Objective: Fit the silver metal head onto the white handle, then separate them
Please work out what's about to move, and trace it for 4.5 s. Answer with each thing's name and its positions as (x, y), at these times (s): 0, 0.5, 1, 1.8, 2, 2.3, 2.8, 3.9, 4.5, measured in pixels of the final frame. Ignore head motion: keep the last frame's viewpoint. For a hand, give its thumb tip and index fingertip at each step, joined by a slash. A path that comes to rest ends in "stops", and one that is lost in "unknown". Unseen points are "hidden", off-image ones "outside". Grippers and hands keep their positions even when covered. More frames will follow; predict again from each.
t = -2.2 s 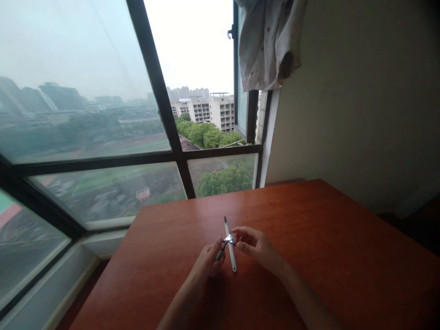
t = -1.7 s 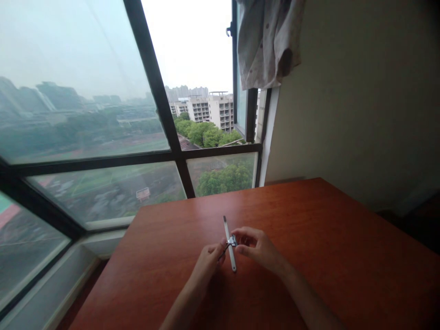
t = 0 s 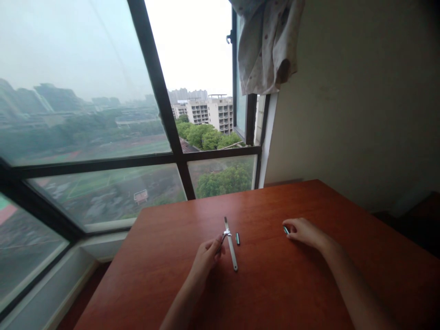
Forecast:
silver razor handle with dark grip: (221, 241) (221, 241) (218, 235) (214, 231) (214, 232) (214, 232) (216, 232) (219, 234) (215, 232)
white toothbrush: (231, 245) (231, 245) (229, 240) (243, 219) (242, 224) (239, 230) stops
left hand: (221, 235)/(223, 255) (222, 236)/(225, 250) (220, 237)/(222, 243) (216, 234)/(220, 240) (215, 234)/(220, 238) (216, 234)/(220, 239) (216, 234)/(221, 242) (220, 238)/(224, 239) (217, 235)/(220, 238)
right hand: (289, 235)/(283, 231) (281, 231)/(276, 221) (229, 250)/(229, 246) (244, 231)/(240, 230) (244, 228)/(238, 234) (240, 233)/(234, 236) (240, 235)/(235, 240) (242, 234)/(238, 239) (243, 234)/(239, 238)

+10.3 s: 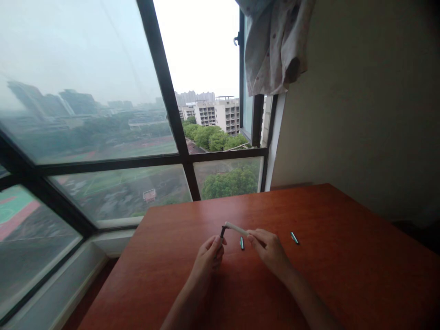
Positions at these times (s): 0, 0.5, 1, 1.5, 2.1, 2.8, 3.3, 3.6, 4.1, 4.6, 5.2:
left hand: (221, 237)/(224, 246) (221, 238)/(223, 244) (227, 240)/(230, 241) (227, 241)/(231, 241) (224, 241)/(228, 238) (221, 240)/(226, 236) (219, 237)/(225, 238) (223, 240)/(229, 242) (223, 240)/(228, 241) (220, 237)/(226, 240) (223, 238)/(229, 242)
right hand: (250, 236)/(244, 237) (248, 237)/(245, 248) (245, 238)/(241, 246) (245, 239)/(239, 243) (245, 238)/(239, 243) (245, 239)/(240, 247) (244, 239)/(238, 243) (244, 239)/(238, 243) (245, 239)/(239, 243) (244, 240)/(239, 245) (244, 241)/(240, 247)

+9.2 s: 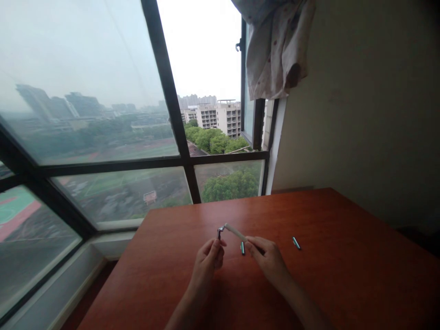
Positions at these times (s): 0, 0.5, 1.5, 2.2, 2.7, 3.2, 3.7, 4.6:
white toothbrush: (245, 239) (244, 243) (244, 243) (245, 240) (244, 247) stops
left hand: (219, 241)/(224, 246) (219, 241)/(224, 247) (222, 240)/(224, 246) (222, 242)/(226, 246) (220, 241)/(222, 243) (225, 246)/(226, 244) (217, 241)/(219, 237) (219, 242)/(221, 239)
right hand: (247, 244)/(242, 248) (246, 246)/(240, 252) (247, 247)/(242, 245) (247, 244)/(243, 249) (247, 244)/(239, 256) stops

